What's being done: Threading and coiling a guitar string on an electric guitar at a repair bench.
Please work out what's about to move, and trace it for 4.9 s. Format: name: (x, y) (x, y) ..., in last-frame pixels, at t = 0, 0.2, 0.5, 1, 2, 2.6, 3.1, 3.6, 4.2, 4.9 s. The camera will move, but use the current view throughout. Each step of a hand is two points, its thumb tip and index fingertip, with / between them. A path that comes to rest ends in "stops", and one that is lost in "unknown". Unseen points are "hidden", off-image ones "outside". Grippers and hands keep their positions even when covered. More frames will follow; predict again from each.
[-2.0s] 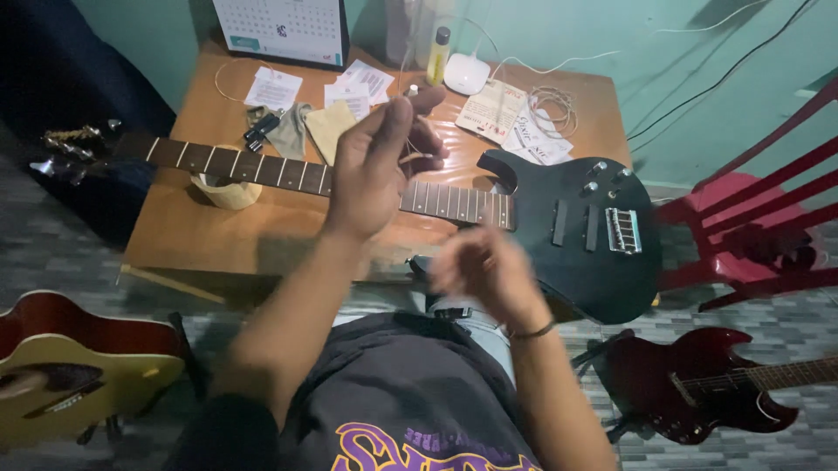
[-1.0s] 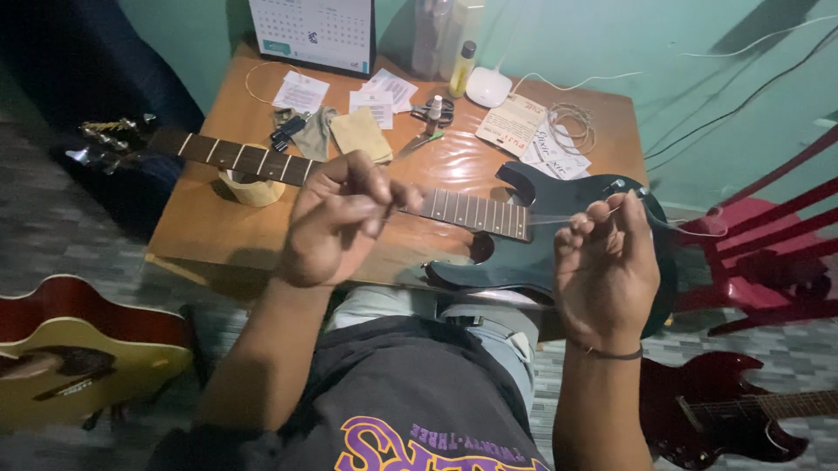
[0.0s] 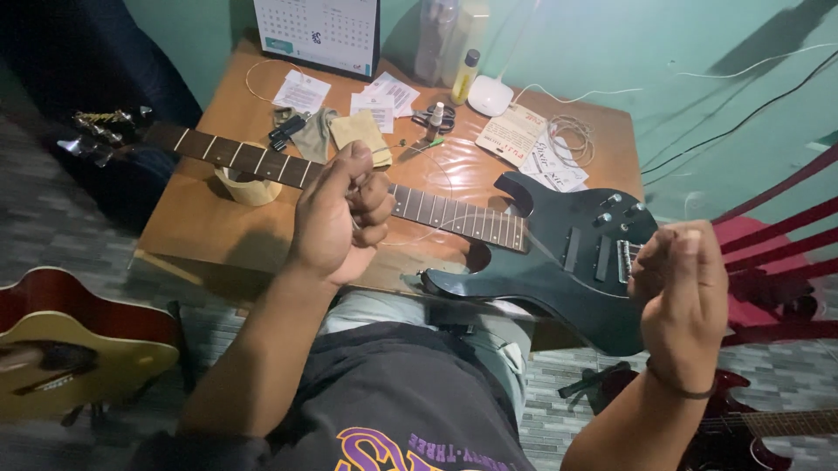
thin silver guitar string: (524, 242) (530, 238) (489, 214) (474, 261) (487, 264) (492, 248) (534, 223) (499, 259) (513, 254) (484, 244)
left hand: (369, 158)/(345, 186) (373, 164)/(353, 190) (389, 164)/(368, 196) (431, 193)/(420, 217) (459, 226)/(448, 248) (441, 209)/(443, 225) (395, 188)/(385, 202) (448, 216)/(468, 228) (491, 248)/(498, 242) (488, 267)/(473, 252)
right hand: (694, 243)/(652, 250) (680, 236)/(644, 253) (594, 263)/(586, 243) (501, 267)/(492, 265) (522, 223)/(511, 227) (587, 201)/(576, 200) (798, 261)/(783, 252) (510, 281)/(507, 268) (498, 257)/(486, 249) (491, 236)/(486, 228)

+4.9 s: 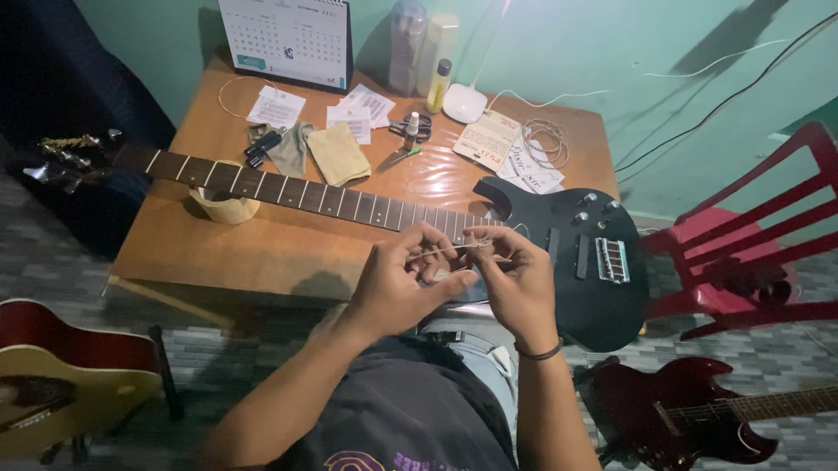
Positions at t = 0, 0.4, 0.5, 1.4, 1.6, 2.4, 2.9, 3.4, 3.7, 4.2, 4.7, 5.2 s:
thin silver guitar string: (461, 251) (462, 259) (461, 262) (458, 255) (456, 260) (469, 272) (459, 257) (438, 265) (439, 260) (448, 264) (433, 255) (435, 286)
left hand: (466, 274)/(450, 260) (453, 259)/(426, 266) (447, 253)/(425, 268) (424, 223)/(428, 244) (422, 230)/(423, 250) (440, 254)/(440, 259) (410, 220)/(412, 239) (405, 209)/(411, 226) (414, 214)/(418, 232) (393, 205)/(397, 221) (396, 202)/(398, 220) (440, 247)/(438, 261)
right hand: (468, 243)/(463, 235) (484, 257)/(479, 250) (494, 248)/(486, 248) (484, 258)/(481, 271) (487, 260)/(470, 275) (573, 213)/(562, 217) (624, 225)/(617, 211) (490, 248)/(522, 228) (436, 268)/(440, 270) (486, 266)/(492, 269) (458, 257)/(463, 266) (440, 254)/(438, 237)

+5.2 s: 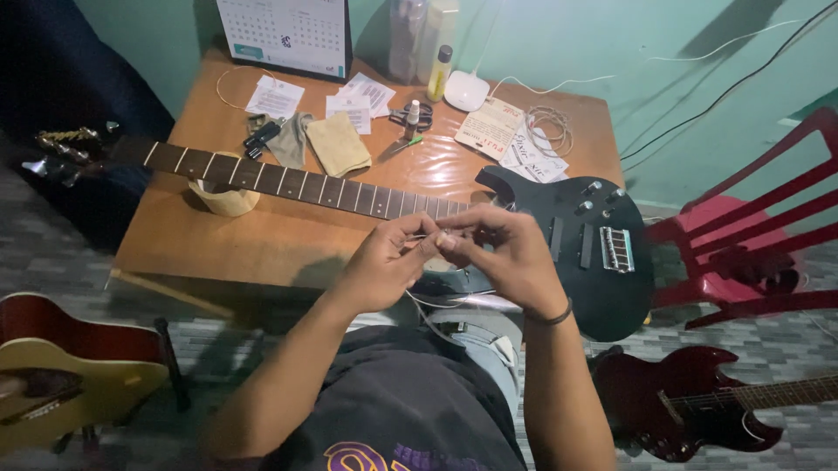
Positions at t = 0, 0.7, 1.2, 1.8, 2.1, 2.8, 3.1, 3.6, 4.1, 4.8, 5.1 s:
thin silver guitar string: (435, 275) (449, 258) (441, 280) (469, 265) (462, 255) (442, 265) (438, 263) (451, 248) (447, 250) (462, 252) (456, 252)
left hand: (440, 235)/(438, 250) (437, 234)/(438, 247) (424, 215)/(447, 233) (388, 208)/(410, 234) (363, 215)/(384, 245) (385, 197)/(403, 212) (375, 198)/(396, 214) (387, 214)/(403, 235) (392, 232)/(392, 260) (383, 214)/(392, 253) (399, 210)/(426, 239)
right hand: (440, 242)/(438, 225) (462, 238)/(484, 218) (459, 234)/(491, 228) (557, 198)/(577, 218) (569, 198)/(586, 218) (500, 222)/(501, 213) (441, 268)/(443, 261) (478, 250)/(473, 257) (469, 252)/(469, 253) (479, 251)/(497, 236) (500, 248)/(503, 256)

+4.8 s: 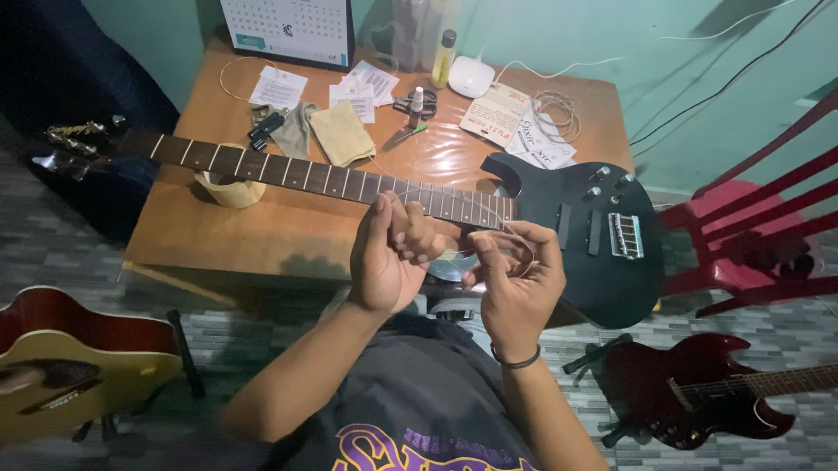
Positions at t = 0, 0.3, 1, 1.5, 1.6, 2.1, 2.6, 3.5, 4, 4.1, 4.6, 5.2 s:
thin silver guitar string: (465, 238) (459, 239) (464, 242) (455, 243) (448, 246) (449, 250) (453, 243) (454, 242) (464, 237) (468, 243) (453, 234) (461, 238)
left hand: (385, 201)/(395, 241) (402, 197)/(429, 226) (426, 218)/(437, 250) (412, 196)/(421, 232) (408, 193)/(420, 227) (410, 199)/(419, 233) (411, 200)/(421, 237) (416, 200)/(426, 225) (428, 204)/(432, 230) (432, 205)/(432, 233) (437, 204)/(432, 234) (445, 200)/(441, 230)
right hand: (483, 237)/(501, 221) (504, 233)/(507, 242) (491, 227)/(498, 230) (505, 236)/(485, 220) (509, 234)/(476, 229) (525, 229)/(487, 254) (477, 250)/(476, 238) (484, 235)/(477, 210) (522, 222)/(529, 201) (519, 229)/(526, 203) (509, 248)/(510, 274) (489, 229)/(486, 213)

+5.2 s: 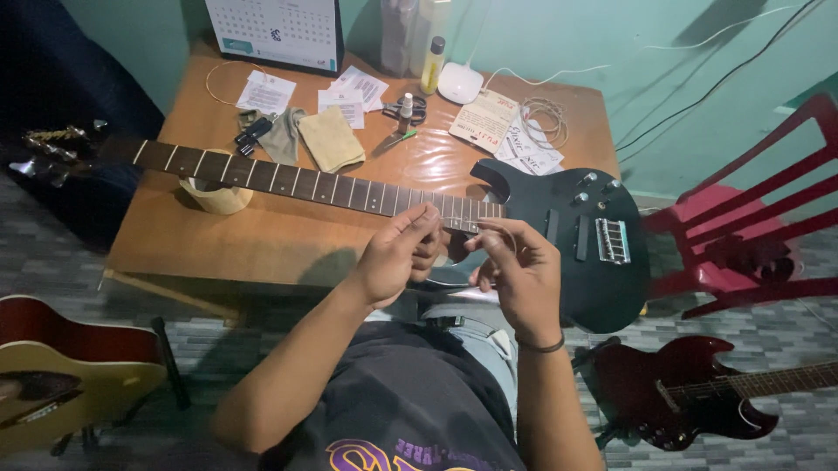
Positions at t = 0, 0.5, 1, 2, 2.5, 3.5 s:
thin silver guitar string: (452, 246) (456, 248) (458, 254) (474, 266) (480, 259) (455, 248)
left hand: (436, 208)/(432, 238) (445, 204)/(447, 233) (453, 223)/(445, 245) (411, 199)/(419, 229) (386, 184)/(391, 210) (423, 181)/(454, 185)
right hand: (480, 237)/(477, 221) (485, 247)/(487, 234) (499, 239)/(482, 246) (590, 210)/(573, 197) (679, 222)/(657, 213) (466, 261)/(467, 260)

